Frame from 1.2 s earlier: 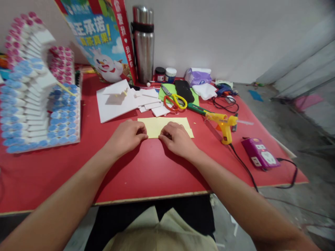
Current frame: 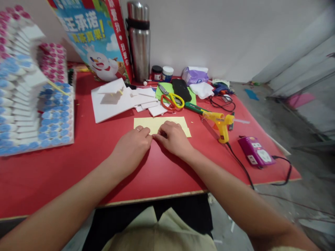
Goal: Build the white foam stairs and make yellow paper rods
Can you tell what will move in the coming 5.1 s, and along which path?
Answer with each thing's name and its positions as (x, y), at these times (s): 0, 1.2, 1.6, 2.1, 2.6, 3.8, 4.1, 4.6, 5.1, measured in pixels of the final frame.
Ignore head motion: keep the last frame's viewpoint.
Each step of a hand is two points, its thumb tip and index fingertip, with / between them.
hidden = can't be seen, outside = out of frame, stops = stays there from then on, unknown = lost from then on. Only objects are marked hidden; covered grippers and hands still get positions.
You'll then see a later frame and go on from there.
left hand: (142, 141)/(147, 146) (148, 144)/(156, 136) (150, 144)/(158, 137) (153, 145)/(163, 136) (154, 144)/(162, 136) (155, 145)/(168, 137) stops
right hand: (153, 133)/(161, 137) (171, 135)/(173, 137) (171, 135)/(170, 138) (170, 134)/(171, 138) (170, 134)/(172, 137) (176, 133)/(177, 136) (176, 133)/(179, 136) (183, 133)/(186, 137) (183, 133)/(186, 134)

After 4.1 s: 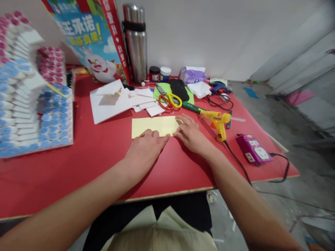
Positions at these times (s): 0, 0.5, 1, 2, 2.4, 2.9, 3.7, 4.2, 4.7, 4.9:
left hand: (153, 144)/(166, 136) (153, 144)/(166, 136) (154, 143)/(166, 135) (156, 144)/(166, 135) (149, 141)/(157, 135) (140, 141)/(142, 144) (140, 136)/(141, 140) (141, 136)/(141, 139) (142, 134)/(141, 138) (143, 134)/(141, 137)
right hand: (174, 133)/(177, 136) (181, 133)/(184, 136) (181, 132)/(184, 134) (172, 151)/(168, 139) (173, 147)/(171, 138) (175, 139)/(173, 140) (178, 136)/(174, 136) (177, 136)/(173, 137) (175, 136)/(173, 137) (173, 136)/(172, 137)

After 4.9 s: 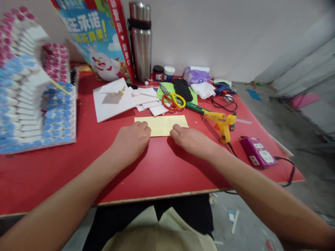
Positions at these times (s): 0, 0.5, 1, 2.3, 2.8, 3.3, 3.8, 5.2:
left hand: (145, 133)/(143, 136) (145, 134)/(144, 137) (151, 135)/(148, 139) (148, 134)/(148, 138) (147, 135)/(155, 136) (150, 137)/(155, 140) (153, 140)/(153, 143) (159, 142)/(166, 136)

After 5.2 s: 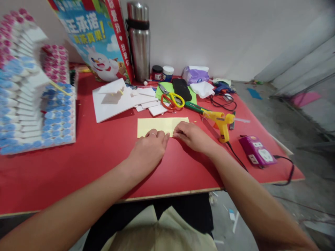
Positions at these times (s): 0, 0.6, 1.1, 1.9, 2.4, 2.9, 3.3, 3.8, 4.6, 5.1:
left hand: (158, 142)/(165, 136) (157, 143)/(165, 136) (157, 145)/(165, 138) (160, 144)/(173, 135) (162, 144)/(174, 134) (162, 143)/(175, 134) (162, 143)/(174, 134) (163, 143)/(174, 134) (154, 143)/(159, 140) (147, 141)/(149, 144)
right hand: (173, 134)/(176, 136) (177, 134)/(179, 137) (178, 134)/(180, 137) (180, 134)/(183, 135) (182, 134)/(184, 135) (187, 133)/(187, 135) (189, 133)/(188, 135) (196, 131)/(192, 131) (177, 147)/(175, 137) (177, 142)/(174, 140)

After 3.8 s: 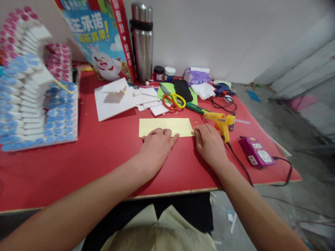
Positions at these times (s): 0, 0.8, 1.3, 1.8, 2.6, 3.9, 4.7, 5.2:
left hand: (164, 143)/(175, 134) (155, 143)/(160, 140) (149, 140)/(151, 144) (148, 136)/(151, 140) (143, 137)/(149, 137) (156, 136)/(157, 136) (155, 144)/(156, 143) (153, 137)/(156, 141)
right hand: (197, 131)/(193, 131) (178, 147)/(176, 137) (178, 141)/(175, 140) (177, 138)/(174, 139) (177, 135)/(175, 138) stops

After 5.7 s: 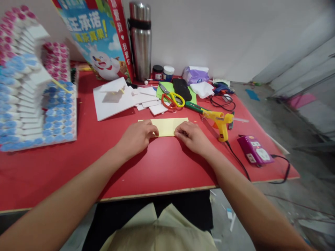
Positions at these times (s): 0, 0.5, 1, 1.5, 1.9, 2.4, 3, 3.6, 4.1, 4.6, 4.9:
left hand: (152, 133)/(158, 137) (158, 136)/(158, 138) (147, 134)/(161, 136) (152, 134)/(156, 136) (152, 134)/(158, 138) (148, 132)/(151, 135) (149, 144)/(150, 146) (157, 140)/(169, 132) (157, 141)/(168, 133) (157, 142)/(172, 133) (157, 141)/(173, 133)
right hand: (176, 133)/(177, 136) (176, 132)/(177, 136) (176, 132)/(177, 136) (176, 132)/(177, 136) (176, 133)/(177, 136) (176, 133)/(177, 136) (176, 132)/(177, 136) (176, 132)/(176, 135) (180, 132)/(180, 135) (181, 131)/(183, 134) (188, 131)/(188, 133)

